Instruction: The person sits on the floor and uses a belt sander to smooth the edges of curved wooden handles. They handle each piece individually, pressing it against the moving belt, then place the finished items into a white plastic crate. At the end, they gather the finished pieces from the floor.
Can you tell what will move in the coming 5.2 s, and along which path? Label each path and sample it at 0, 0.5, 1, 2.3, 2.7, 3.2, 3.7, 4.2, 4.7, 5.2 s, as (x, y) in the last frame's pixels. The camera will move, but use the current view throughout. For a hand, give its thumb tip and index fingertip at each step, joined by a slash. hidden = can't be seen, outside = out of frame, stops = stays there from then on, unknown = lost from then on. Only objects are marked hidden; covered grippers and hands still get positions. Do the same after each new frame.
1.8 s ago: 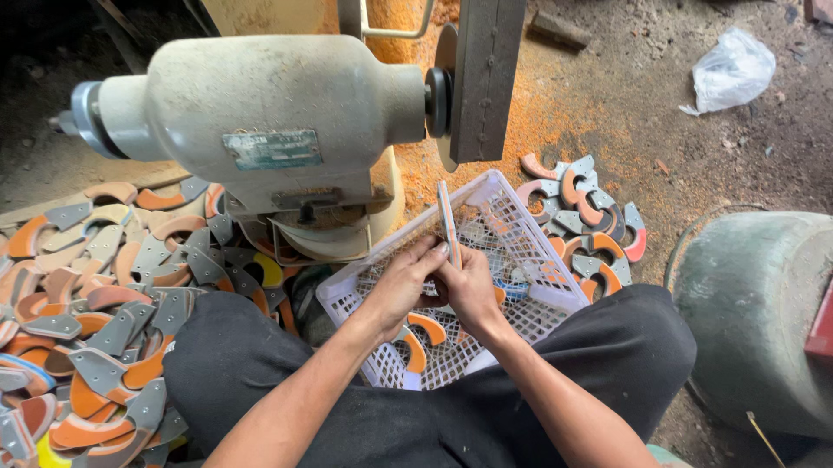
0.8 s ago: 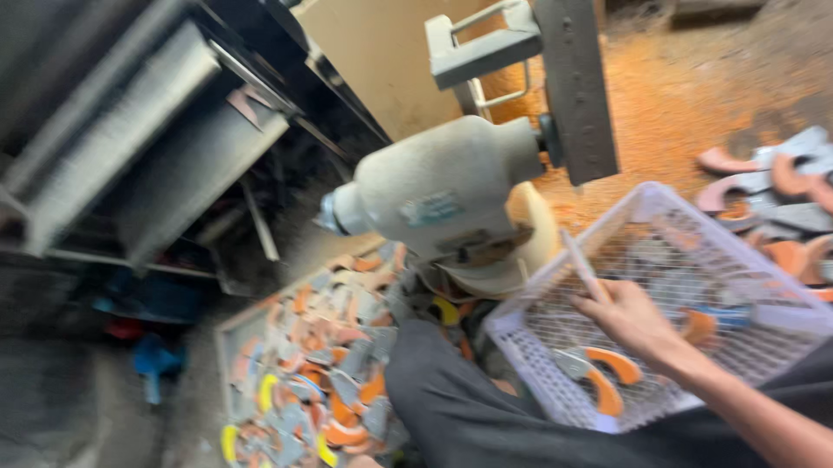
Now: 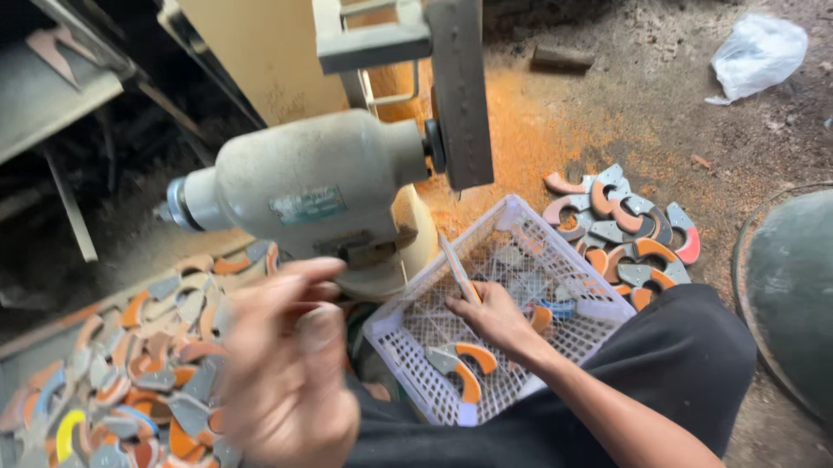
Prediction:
curved orange handle with grey metal plate: (463, 279) (468, 268) (474, 249) (472, 237) (471, 235) (470, 233) (469, 232) (469, 229) (468, 226) (468, 220)
left hand: (300, 262)/(266, 200) (334, 407)/(304, 338) (456, 248)/(477, 264) (458, 248)/(479, 254) (458, 246)/(478, 254) (456, 243)/(478, 246) (457, 241)/(476, 244) (454, 235)/(477, 246) (453, 232)/(474, 239) (453, 226)/(473, 232)
right hand: (448, 296)/(464, 312) (448, 283)/(463, 301) (458, 269)/(452, 279) (457, 256)/(466, 277) (457, 254)/(464, 274) (456, 252)/(461, 272) (454, 250)/(456, 268) (454, 247)/(459, 266) (453, 243)/(456, 259) (451, 238)/(452, 254)

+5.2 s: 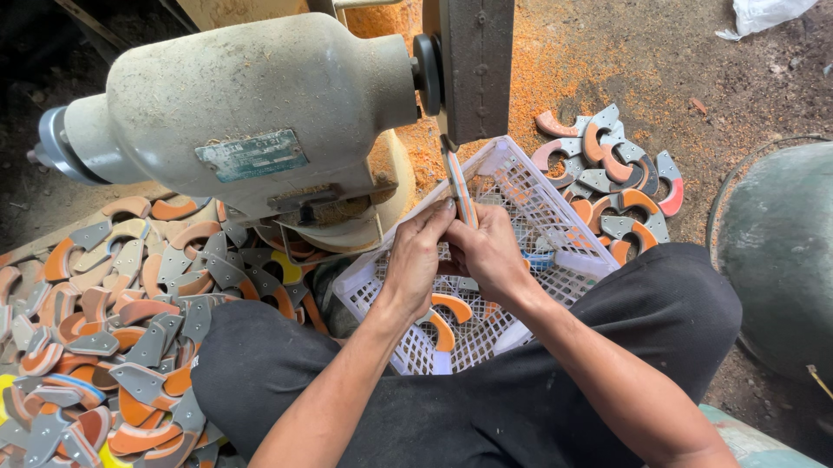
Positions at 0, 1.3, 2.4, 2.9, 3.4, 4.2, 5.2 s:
curved orange handle with grey metal plate: (463, 196) (458, 179) (464, 204) (460, 230) (465, 225) (462, 218) (460, 211)
left hand: (445, 204)/(468, 211) (441, 186)/(461, 192) (438, 194)/(455, 204) (455, 232)/(459, 226) (457, 227)/(465, 215) (455, 221)/(463, 213) (454, 214)/(461, 209)
right hand: (441, 217)/(441, 238) (437, 197)/(438, 220) (445, 231)/(440, 241) (473, 215)/(450, 238) (474, 213)/(457, 243) (473, 202)/(461, 248) (469, 198)/(461, 244)

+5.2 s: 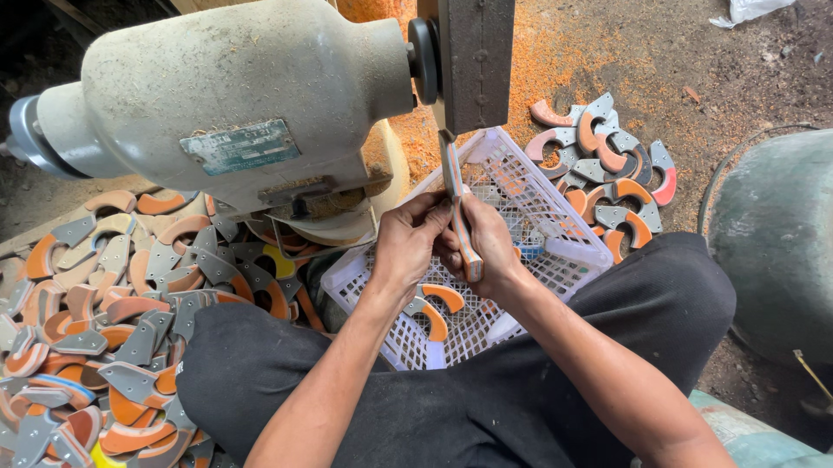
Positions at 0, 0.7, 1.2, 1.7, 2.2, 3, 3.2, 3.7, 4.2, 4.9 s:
curved orange handle with grey metal plate: (457, 202) (457, 198) (456, 194) (456, 189) (455, 187) (454, 178) (454, 177) (455, 177) (454, 174) (457, 221)
left hand: (451, 204)/(458, 200) (449, 200)/(458, 192) (447, 196)/(458, 194) (447, 189)/(458, 192) (446, 185)/(457, 185) (444, 176)/(452, 184) (444, 173)/(452, 184) (441, 169)/(450, 181) (441, 169)/(450, 181) (453, 227)/(461, 220)
right hand: (466, 188)/(458, 235) (462, 184)/(457, 226) (465, 178)/(457, 219) (463, 171)/(457, 213) (460, 167)/(448, 200) (457, 159)/(447, 187) (458, 158)/(446, 183) (455, 152)/(445, 182) (459, 151)/(445, 179) (467, 204)/(449, 234)

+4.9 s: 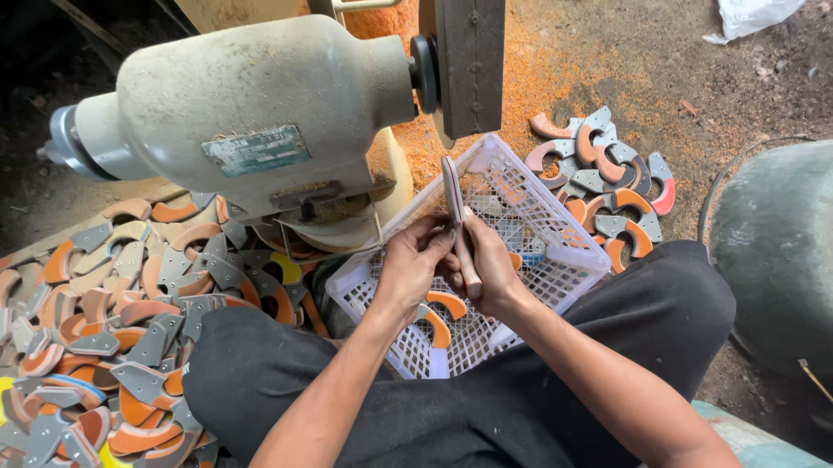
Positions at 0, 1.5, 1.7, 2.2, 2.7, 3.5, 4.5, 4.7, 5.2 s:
curved orange handle with grey metal plate: (458, 224) (459, 205) (457, 197) (455, 189) (455, 183) (454, 178) (453, 174) stops
left hand: (454, 229)/(462, 223) (451, 206)/(457, 197) (449, 200)/(458, 195) (447, 190)/(456, 187) (445, 181)/(455, 185) (440, 171)/(451, 183) (438, 166)/(450, 176) stops
right hand: (467, 207)/(450, 236) (464, 189)/(454, 223) (461, 185)/(452, 220) (460, 171)/(450, 206) (458, 165)/(447, 195) (455, 154)/(445, 185) (450, 150)/(443, 178) stops

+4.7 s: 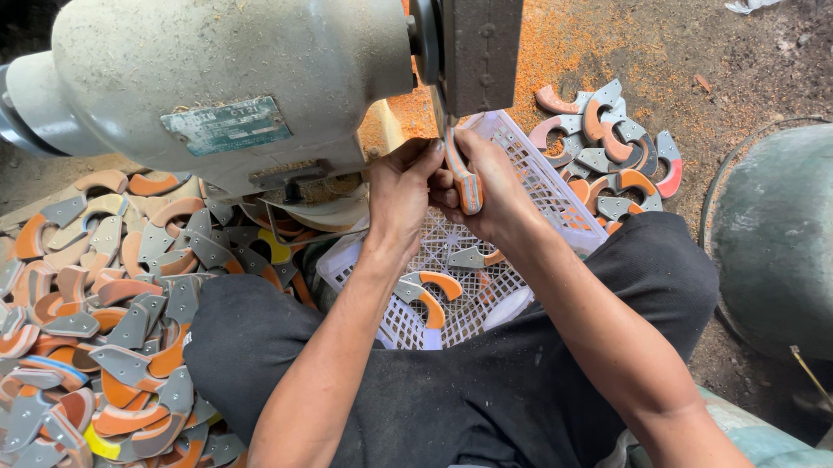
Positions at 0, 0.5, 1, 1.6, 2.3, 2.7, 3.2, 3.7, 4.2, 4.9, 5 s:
curved orange handle with grey metal plate: (454, 155) (455, 151) (456, 149) (457, 190) (457, 184) (454, 164) (447, 142) (447, 133) (437, 164) (60, 343) hidden
left hand: (436, 144)/(450, 154) (437, 141)/(451, 150) (437, 138)/(452, 150) (472, 215)/(458, 172) (477, 222)/(468, 217) (456, 191)/(451, 204) (444, 164)/(445, 183) (444, 153)/(448, 175) (450, 179)/(445, 196) (99, 353)/(52, 336) (103, 355)/(43, 345)
right hand: (452, 128)/(443, 156) (453, 126)/(446, 157) (457, 120)/(448, 154) (439, 237)/(444, 244) (444, 223)/(438, 232) (440, 188)/(439, 216) (434, 161)/(430, 187) (431, 149)/(426, 183) (420, 198)/(426, 219) (483, 263)/(481, 250) (486, 271)/(483, 257)

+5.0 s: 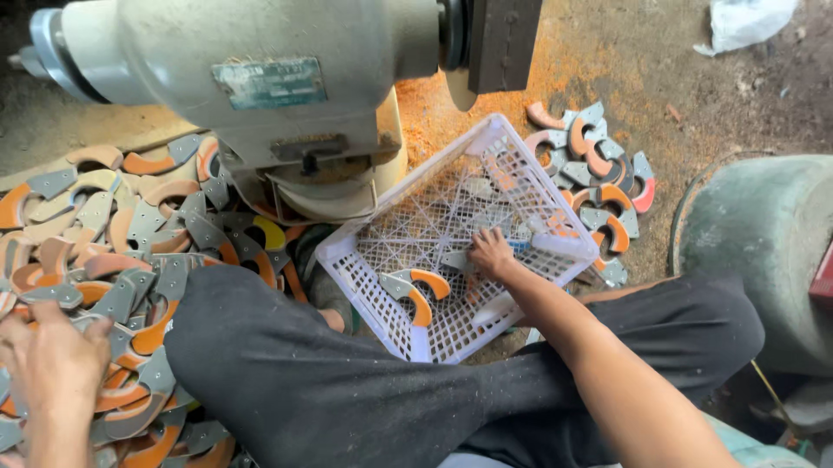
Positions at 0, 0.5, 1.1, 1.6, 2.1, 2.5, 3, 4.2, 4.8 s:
curved orange handle with grey metal plate: (471, 259) (474, 192) (479, 168) (478, 159) (478, 155) (478, 154) (478, 152) (478, 138) (476, 130)
left hand: (108, 311)/(51, 293) (459, 190)/(446, 171) (471, 192)/(483, 193) (468, 183)/(482, 185) (468, 179)/(482, 177) (466, 179)/(482, 176) (466, 174)/(480, 178) (465, 157)/(481, 164) (463, 153)/(480, 161)
right hand: (479, 267)/(476, 253) (458, 231)/(462, 217) (455, 195)/(461, 221) (455, 193)/(462, 218) (454, 192)/(462, 215) (454, 190)/(464, 214) (454, 185)/(460, 210) (454, 172)/(462, 195) (454, 165)/(461, 189)

